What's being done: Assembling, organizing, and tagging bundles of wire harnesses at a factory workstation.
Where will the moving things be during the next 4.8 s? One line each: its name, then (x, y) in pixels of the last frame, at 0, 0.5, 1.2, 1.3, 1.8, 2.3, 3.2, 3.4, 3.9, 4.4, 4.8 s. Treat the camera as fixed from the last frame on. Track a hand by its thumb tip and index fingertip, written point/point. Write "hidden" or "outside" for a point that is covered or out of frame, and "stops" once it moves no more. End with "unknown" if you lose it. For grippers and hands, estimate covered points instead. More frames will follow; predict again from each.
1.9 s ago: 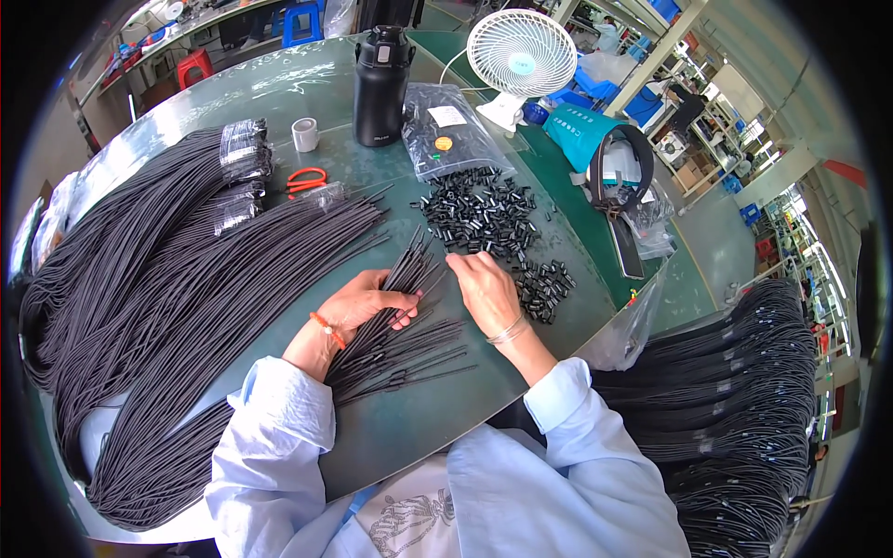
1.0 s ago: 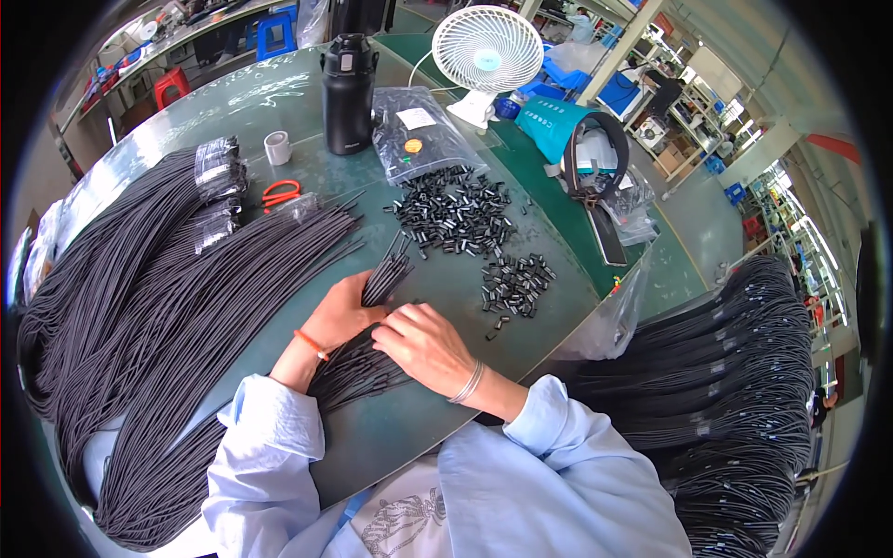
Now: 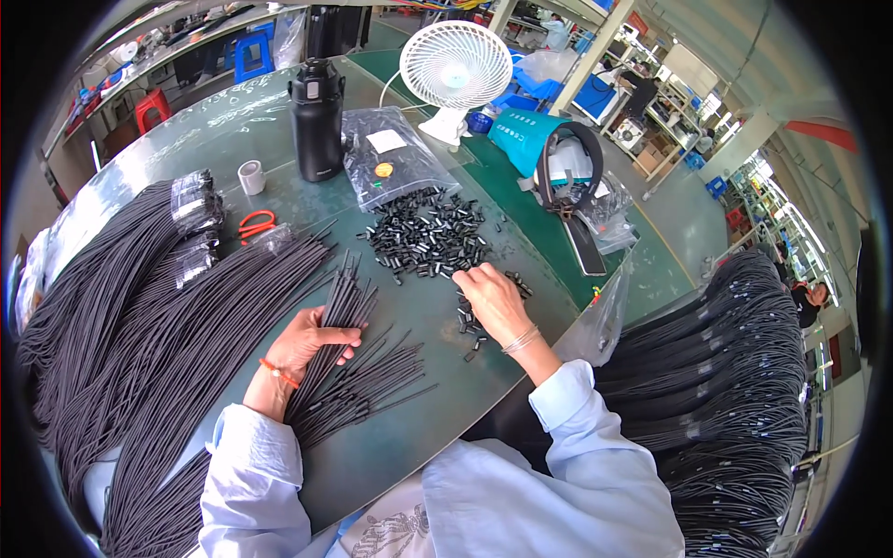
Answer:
small black plastic sleeve: hidden hidden hidden hidden hidden hidden (421, 286) (405, 296) hidden hidden hidden
left hand: (360, 333)/(360, 328) (367, 339)/(364, 329) (363, 330)/(363, 324) (357, 335)/(357, 326) (359, 336)/(357, 325) (362, 333)/(362, 323) (364, 325)/(363, 325) (366, 332)/(365, 324) (362, 325)/(361, 320) (369, 321)/(371, 321) (370, 318)/(370, 317)
right hand: (470, 288)/(463, 279) (393, 308)/(391, 305) (401, 284)/(396, 279) (394, 289)/(391, 279) (389, 295)/(385, 294) (394, 297)/(390, 296) (429, 283)/(433, 277) (410, 299)/(409, 287) (357, 381)/(355, 381) (414, 279)/(414, 272) (416, 282)/(410, 274)

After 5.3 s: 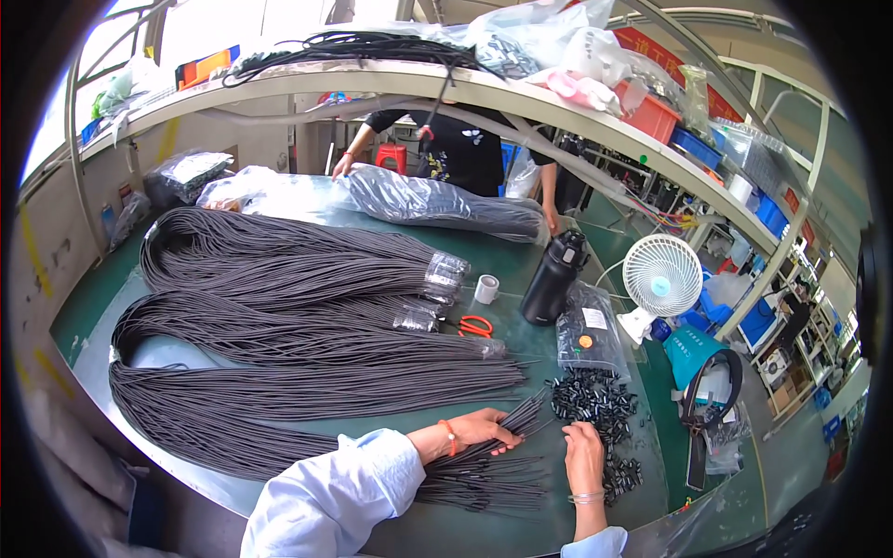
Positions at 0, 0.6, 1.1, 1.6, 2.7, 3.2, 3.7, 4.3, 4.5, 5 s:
right hand: (569, 437)/(569, 430) (569, 443)/(570, 436) (569, 445)/(571, 442) (568, 440)/(569, 437) (555, 431)/(546, 424) (529, 459)/(528, 449) (562, 448)/(564, 446) (571, 446)/(568, 439) (576, 444)/(573, 436) (568, 443)/(568, 435)

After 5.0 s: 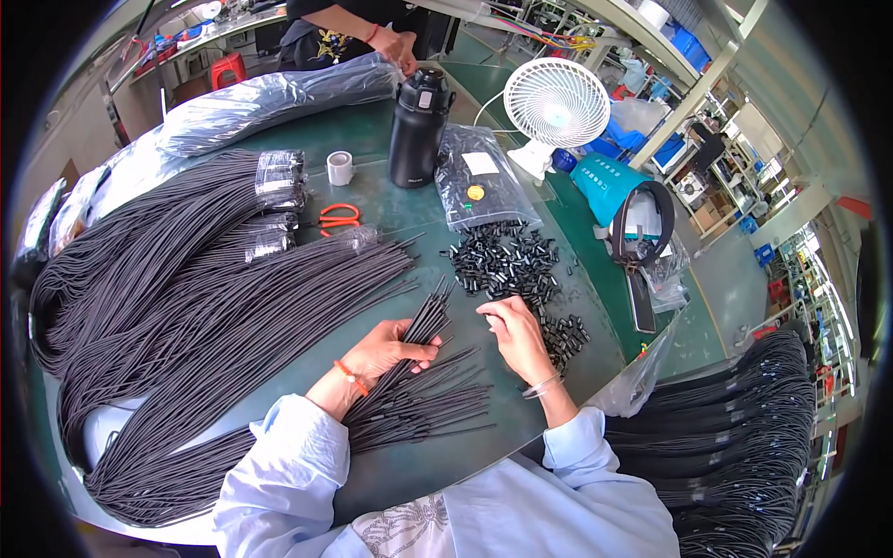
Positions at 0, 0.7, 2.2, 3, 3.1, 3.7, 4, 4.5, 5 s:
small black plastic sleeve: hidden hidden hidden hidden hidden hidden (495, 308) (464, 324) hidden
left hand: (438, 353)/(438, 344) (435, 349)/(436, 345) (417, 350)/(406, 333) (431, 352)/(416, 352) (432, 353)/(415, 354) (438, 359)/(424, 359) (432, 348)/(428, 351) (429, 353)/(428, 344) (430, 349)/(430, 343)
right hand: (491, 317)/(488, 309) (419, 402)/(422, 400) (453, 386)/(457, 380) (542, 342)/(531, 332) (543, 346)/(532, 337) (529, 313)/(530, 301) (501, 315)/(502, 304) (468, 331)/(471, 324) (417, 401)/(417, 397)

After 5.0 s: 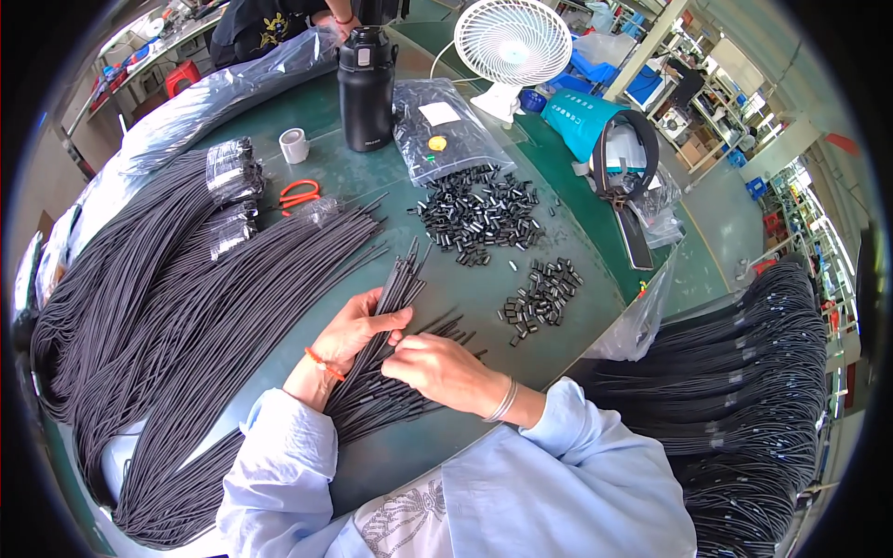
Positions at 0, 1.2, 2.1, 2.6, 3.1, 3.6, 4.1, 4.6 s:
small black plastic sleeve: hidden hidden hidden hidden hidden hidden (470, 261) (455, 275)
right hand: (403, 371)/(402, 368) (409, 357)/(405, 353) (434, 305)/(430, 296) (428, 324)/(431, 321) (463, 285)/(466, 278) (400, 353)/(398, 347) (472, 265)/(475, 259) (458, 278)/(458, 275)

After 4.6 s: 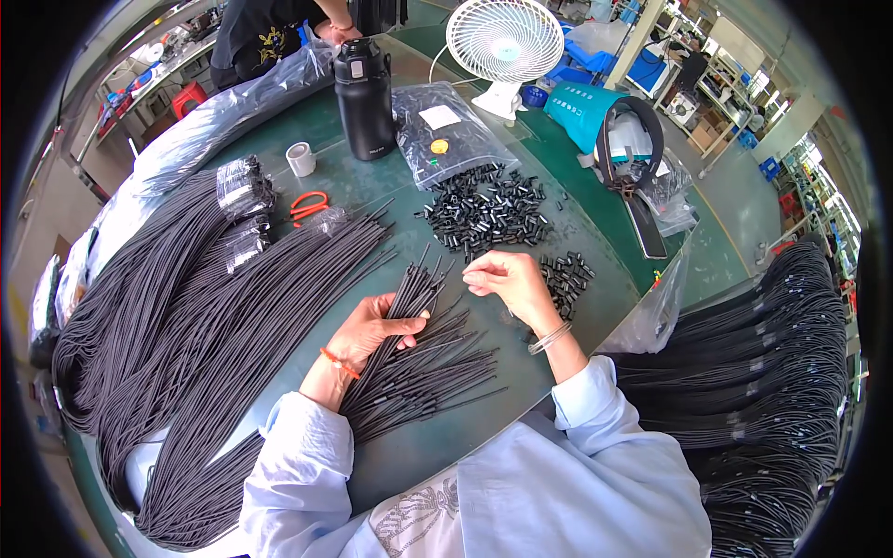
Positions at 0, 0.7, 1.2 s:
right hand: (468, 277)/(468, 274) (483, 264)/(478, 264) (470, 278)/(465, 276)

